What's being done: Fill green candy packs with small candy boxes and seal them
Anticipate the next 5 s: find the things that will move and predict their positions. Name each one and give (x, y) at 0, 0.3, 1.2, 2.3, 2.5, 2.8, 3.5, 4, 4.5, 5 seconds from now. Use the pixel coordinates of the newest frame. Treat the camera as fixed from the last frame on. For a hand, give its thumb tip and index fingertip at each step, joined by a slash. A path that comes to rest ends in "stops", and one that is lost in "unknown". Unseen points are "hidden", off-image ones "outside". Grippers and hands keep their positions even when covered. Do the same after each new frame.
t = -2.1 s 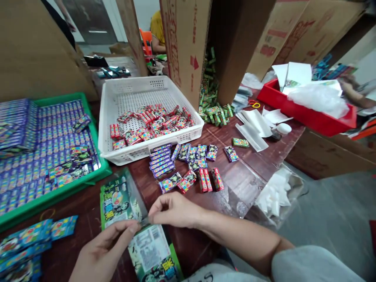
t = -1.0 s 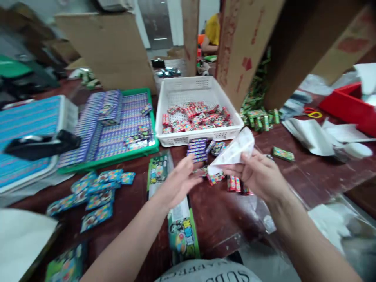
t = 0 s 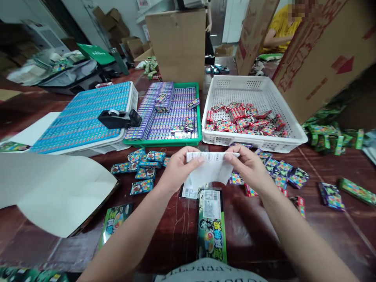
green candy pack: (211, 223) (211, 223) (211, 223) (216, 228) (216, 229) (213, 231) (223, 221) (207, 244) (197, 238) (197, 257)
white sticker sheet: (207, 171) (207, 178) (200, 159) (199, 162) stops
left hand: (203, 158)/(201, 157) (198, 153)/(195, 156) (204, 162)/(196, 150) (210, 201)/(212, 197) (210, 202)/(210, 197) (212, 208)/(204, 200) (218, 255)/(211, 208) (205, 210)/(204, 210) (187, 215)/(187, 218) (182, 234)/(184, 225)
right hand: (227, 156)/(226, 157) (221, 150)/(223, 158) (224, 155)/(226, 136) (216, 198)/(217, 164) (218, 199)/(217, 171) (219, 203)/(217, 175) (243, 206)/(257, 179) (225, 214)/(233, 189) (203, 215)/(211, 183) (203, 227)/(200, 203)

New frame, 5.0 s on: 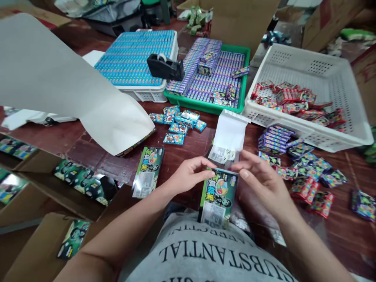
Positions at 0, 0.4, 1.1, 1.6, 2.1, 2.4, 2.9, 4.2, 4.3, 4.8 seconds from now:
green candy pack: (218, 197) (210, 204) (151, 171) stops
green candy pack: (222, 155) (222, 155) (222, 155) (228, 187) (247, 192) (233, 195) (225, 187) (193, 159) stops
small blue candy box: hidden hidden hidden hidden hidden hidden hidden (225, 145) (232, 154) (249, 174)
left hand: (215, 175)/(215, 171) (210, 181)/(211, 174) (181, 159)/(181, 148) (241, 182)/(233, 170) (255, 193)/(262, 184) (244, 197)/(253, 180) (239, 198)/(237, 191) (203, 97)/(207, 93) (214, 92)/(217, 90) (246, 84)/(248, 69)
right hand: (241, 172)/(240, 155) (217, 175)/(218, 167) (220, 204)/(217, 187) (237, 238)/(225, 227) (264, 210)/(264, 196) (257, 192)/(257, 189) (239, 183)/(225, 172) (227, 156)/(220, 147) (234, 169)/(225, 163) (249, 188)/(246, 160)

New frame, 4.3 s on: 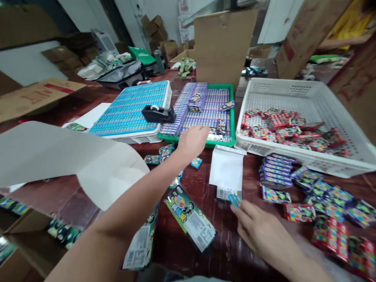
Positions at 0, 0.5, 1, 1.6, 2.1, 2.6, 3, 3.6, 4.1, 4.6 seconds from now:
green candy pack: (189, 217) (189, 217) (189, 217) (189, 217) (189, 217) (189, 217) (189, 217) (194, 207) (204, 232) (217, 232)
small blue candy box: (235, 201) (260, 226) (301, 254) (301, 249) (256, 243) (273, 253) (273, 253) (273, 253) (267, 253) (268, 249)
small purple candy box: hidden (233, 110) (254, 236) (272, 249) (282, 253) (282, 253) (282, 253) (282, 253) (281, 261) (282, 261)
small red candy box: hidden (345, 238) (345, 238) (345, 238) (345, 238) (336, 277) (306, 259) (309, 266) hidden hidden
left hand: (205, 135)/(208, 131) (235, 121)/(235, 109) (245, 243)/(264, 223) outside/(271, 214) (251, 262)/(256, 224) (231, 275)/(249, 231) (245, 281)/(257, 227) (229, 274)/(258, 230) (218, 256)/(235, 223) (234, 260)/(238, 222)
right hand: (241, 220)/(230, 211) (264, 243)/(253, 204) (286, 259)/(294, 231) (292, 262)/(304, 233) (324, 259)/(336, 224) outside/(321, 248) outside/(314, 257) outside/(312, 259) (268, 278)/(259, 232) (268, 265)/(262, 236)

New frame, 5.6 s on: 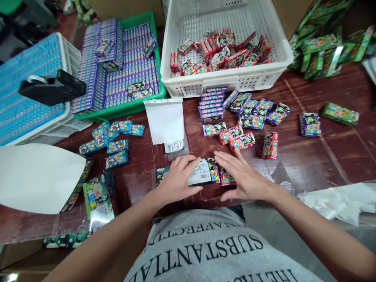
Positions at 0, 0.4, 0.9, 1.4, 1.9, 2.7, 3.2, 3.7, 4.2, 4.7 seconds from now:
green candy pack: (185, 174) (192, 173) (199, 155) (196, 165) (193, 176) (182, 187) (177, 186) (177, 186) (195, 179) (188, 186)
small green candy box: hidden hidden hidden (331, 57) (225, 147) (198, 154) (201, 166) (212, 169) (201, 144) hidden
left hand: (200, 188)/(203, 160) (203, 186)/(210, 157) (200, 160)/(206, 137) unknown
right hand: (222, 198)/(216, 160) (229, 187)/(219, 160) (221, 167)/(223, 142) (335, 59)/(330, 63) (226, 164)/(223, 156) (209, 154)/(196, 153) (205, 172)/(199, 146) (214, 164)/(218, 157) (210, 146)/(204, 144) (192, 162)/(191, 158)

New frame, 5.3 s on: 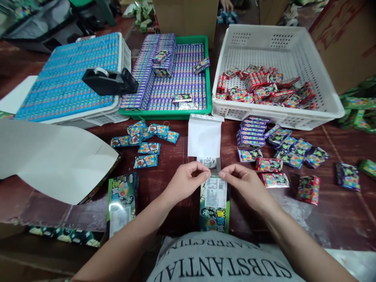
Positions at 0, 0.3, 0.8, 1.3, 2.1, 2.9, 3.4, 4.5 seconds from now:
white sticker sheet: (204, 136) (204, 136) (202, 139) (198, 146) (198, 148) (201, 144) stops
green candy pack: (214, 204) (214, 204) (208, 196) (208, 196) (208, 196) (216, 202) (219, 204) (228, 210)
left hand: (211, 174)/(211, 174) (211, 177)/(210, 177) (195, 125)/(188, 121) (196, 114)/(184, 112) (195, 126)/(180, 110) (212, 178)/(216, 173) (222, 180)/(222, 184) (229, 196)/(232, 172)
right hand: (221, 173)/(221, 171) (225, 179)/(222, 181) (208, 114)/(206, 114) (205, 125)/(205, 124) (198, 113)/(208, 109) (225, 182)/(245, 156) (230, 182)/(236, 146) (237, 193)/(217, 169)

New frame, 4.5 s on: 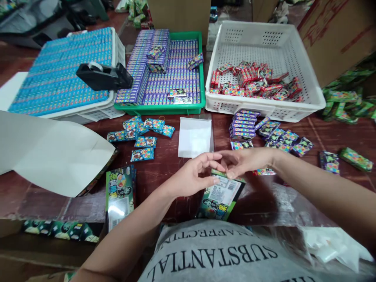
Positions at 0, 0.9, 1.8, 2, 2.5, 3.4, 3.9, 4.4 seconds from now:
green candy pack: (220, 197) (220, 189) (214, 196) (211, 179) (215, 188) (223, 200) stops
left hand: (218, 181)/(221, 160) (221, 183)/(216, 166) (215, 170)/(212, 168) (212, 162)/(209, 161) (220, 169)/(217, 170) (228, 180)/(238, 177) (227, 182)/(226, 178) (225, 178)/(226, 175)
right hand: (225, 177)/(208, 159) (241, 176)/(264, 148) (232, 171)/(245, 151) (232, 168)/(244, 150) (236, 166)/(247, 144) (251, 186)/(245, 183) (237, 183)/(232, 173) (240, 184)/(238, 184)

